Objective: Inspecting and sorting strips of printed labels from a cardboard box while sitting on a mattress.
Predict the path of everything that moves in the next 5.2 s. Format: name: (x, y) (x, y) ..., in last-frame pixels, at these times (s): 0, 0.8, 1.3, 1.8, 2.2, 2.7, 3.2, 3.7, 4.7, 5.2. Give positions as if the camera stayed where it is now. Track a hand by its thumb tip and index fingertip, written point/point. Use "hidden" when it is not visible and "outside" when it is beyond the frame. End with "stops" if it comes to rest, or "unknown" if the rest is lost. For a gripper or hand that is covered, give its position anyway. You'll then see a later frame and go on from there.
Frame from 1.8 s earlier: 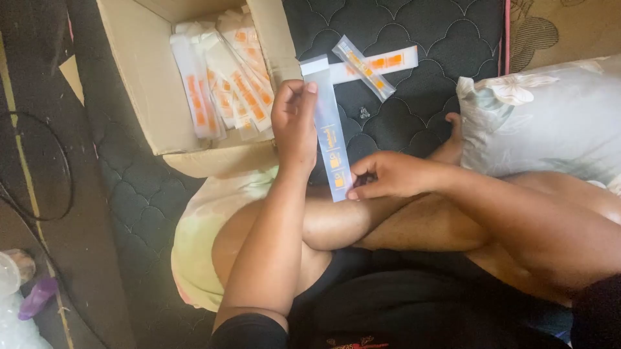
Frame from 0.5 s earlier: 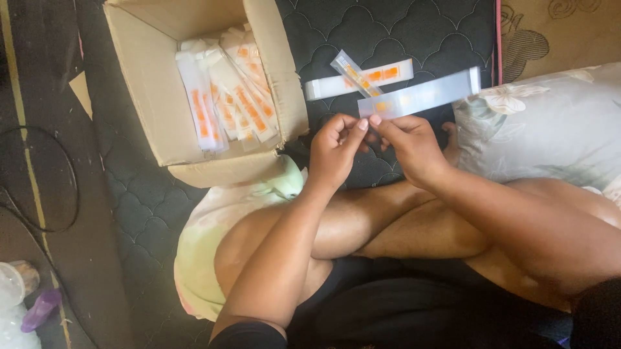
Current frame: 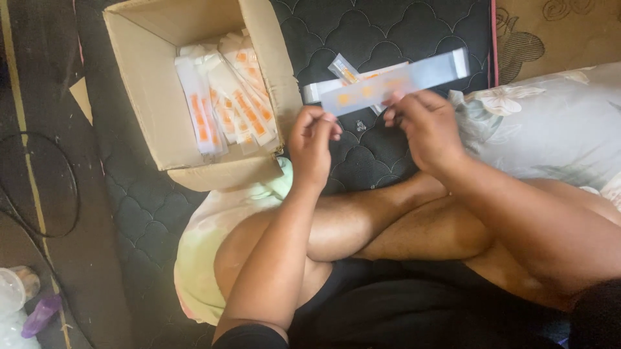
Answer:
translucent label strip with orange print: (394, 83) (369, 76) (360, 84) (368, 138) (352, 141) (338, 162) (338, 161) (399, 91) (370, 83) (365, 77)
left hand: (328, 114)/(333, 121) (302, 104)/(303, 102) (299, 107)/(297, 105) (358, 123)/(361, 128) (341, 114)/(346, 119) (316, 105)/(318, 113) (315, 103)/(315, 113) (356, 121)/(356, 110) (313, 110)/(313, 104) (325, 111)/(327, 102)
right hand: (396, 95)/(394, 105) (417, 76)/(415, 80) (408, 85)/(429, 54) (372, 120)/(369, 119) (351, 146)/(351, 144) (345, 199)/(343, 197) (346, 200)/(344, 199) (378, 110)/(383, 127) (434, 67)/(429, 74) (415, 78)/(401, 80)

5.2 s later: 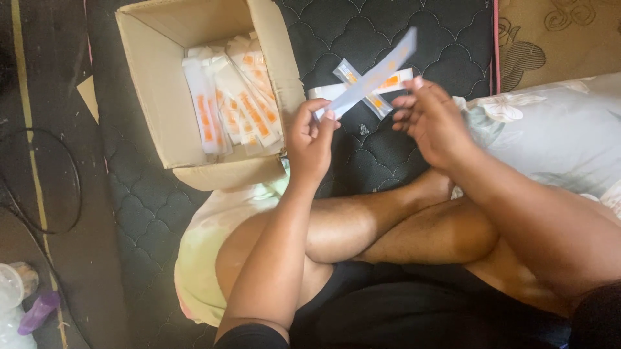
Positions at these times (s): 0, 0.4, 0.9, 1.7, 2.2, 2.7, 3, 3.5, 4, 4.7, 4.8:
translucent label strip with orange print: (371, 81) (415, 100) (411, 98) (378, 81) (369, 65) (360, 85) stops
small narrow clear packet with orange print: (362, 88) (362, 88) (362, 88) (362, 88) (362, 88) (362, 88) (362, 88) (385, 77) (367, 85) stops
left hand: (330, 114)/(332, 106) (351, 128)/(364, 105) (357, 124)/(350, 114) (326, 109)/(315, 100) (309, 115)/(287, 89) (365, 140)/(344, 109) (362, 131)/(343, 102) (361, 131)/(342, 105) (361, 129)/(343, 101) (161, 107)/(172, 99) (161, 105)/(170, 98)
right hand: (419, 84)/(405, 86) (377, 115)/(376, 116) (379, 116)/(380, 111) (434, 68)/(438, 68) (418, 66)/(424, 65) (401, 90)/(403, 87) (403, 90)/(407, 86) (401, 101)/(406, 86) (380, 116)/(381, 99) (227, 98)/(216, 92) (223, 106)/(236, 100)

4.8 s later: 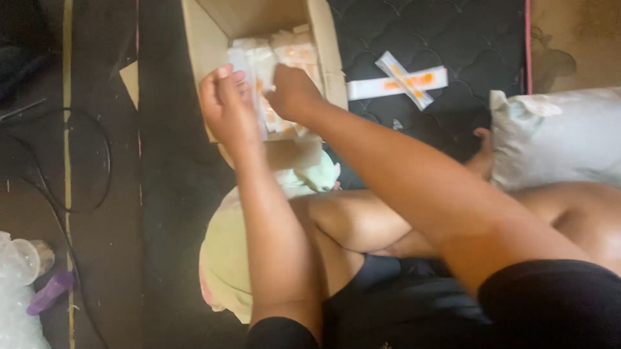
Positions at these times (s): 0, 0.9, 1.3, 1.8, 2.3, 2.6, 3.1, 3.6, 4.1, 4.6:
translucent label strip with orange print: hidden hidden (297, 25) (406, 79) (435, 81) (422, 80) (399, 68) (396, 70) (410, 112) (379, 99)
left hand: (225, 73)/(230, 70) (204, 72)/(218, 64) (246, 63)/(285, 67) (380, 89)/(372, 90) (404, 96)/(396, 93) (388, 97)/(380, 94) (366, 81)/(362, 82) (358, 69)/(359, 78) (406, 83)/(403, 100) (370, 58)/(370, 73)
right hand: (266, 91)/(278, 87) (303, 100)/(299, 86) (313, 54)/(306, 15) (442, 96)/(448, 92) (411, 85)/(407, 103) (426, 87)/(422, 89) (467, 59)/(461, 61) (457, 65)/(452, 64) (418, 95)/(414, 110) (394, 155)/(390, 155)

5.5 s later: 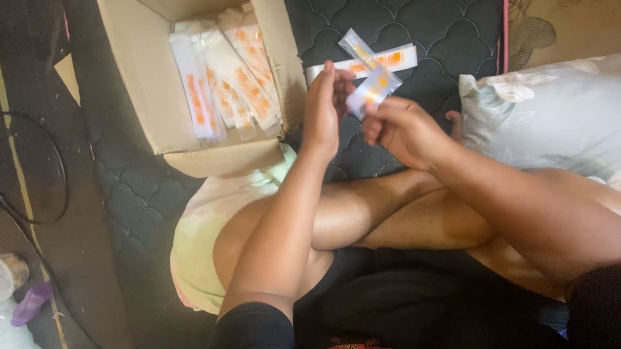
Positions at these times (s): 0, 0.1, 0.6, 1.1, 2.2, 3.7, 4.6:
translucent label strip with orange print: (375, 89) (402, 76) (389, 52) (382, 43) (373, 120) (418, 65) (375, 49)
left hand: (327, 66)/(352, 79) (346, 77)/(362, 95) (328, 85)/(332, 95) (304, 72)/(312, 75) (362, 90)/(365, 102) (369, 87)/(370, 81) (313, 79)/(315, 75)
right hand: (369, 109)/(374, 119) (376, 93)/(384, 113) (413, 61)/(404, 71) (439, 42)/(432, 48) (369, 97)/(364, 106) (377, 89)/(382, 108) (450, 36)/(443, 35)

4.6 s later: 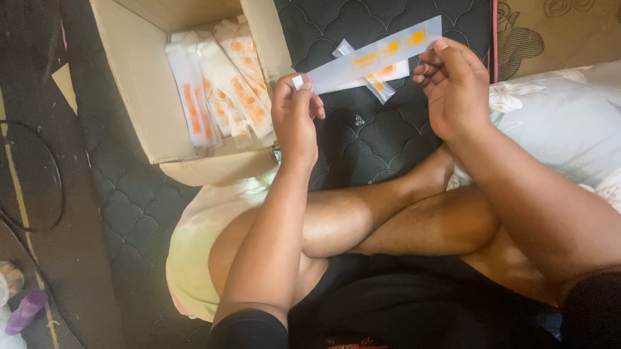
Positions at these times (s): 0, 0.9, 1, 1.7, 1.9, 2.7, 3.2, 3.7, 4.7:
translucent label strip with orange print: (369, 59) (410, 82) (397, 82) (348, 68) (348, 68) (349, 109) (315, 106) (338, 113) (377, 56)
left hand: (308, 88)/(310, 84) (359, 102)/(351, 95) (349, 100)/(345, 96) (297, 95)/(295, 91) (299, 88)/(294, 84) (337, 83)/(339, 90) (296, 66)/(301, 74) (321, 72)/(330, 74) (307, 95)/(311, 101)
right hand: (441, 47)/(434, 45) (361, 95)/(360, 93) (367, 96)/(367, 92) (418, 55)/(419, 54) (413, 60)/(419, 47) (360, 113)/(358, 115) (342, 171)/(342, 173) (339, 172)/(346, 181) (424, 53)/(418, 61)

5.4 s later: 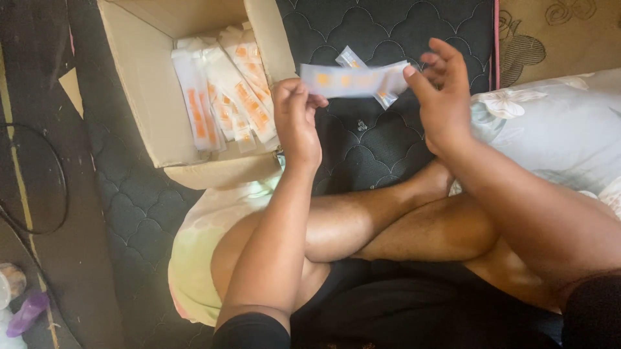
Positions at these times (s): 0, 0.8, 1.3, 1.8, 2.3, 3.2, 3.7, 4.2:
translucent label strip with orange print: (361, 80) (344, 137) (327, 151) (362, 114) (382, 79) (376, 42) (410, 86) (380, 77)
left hand: (303, 90)/(307, 91) (330, 97)/(335, 103) (307, 88)/(308, 90) (326, 83)/(343, 86) (340, 101)/(343, 96) (321, 93)/(330, 87) (357, 108)/(351, 95) (328, 100)/(329, 99)
right hand: (410, 70)/(432, 44) (348, 149)/(350, 151) (341, 199)/(348, 203) (356, 133)/(358, 144) (387, 92)/(386, 99) (425, 58)/(412, 66) (371, 104)/(366, 114) (392, 82)/(394, 80)

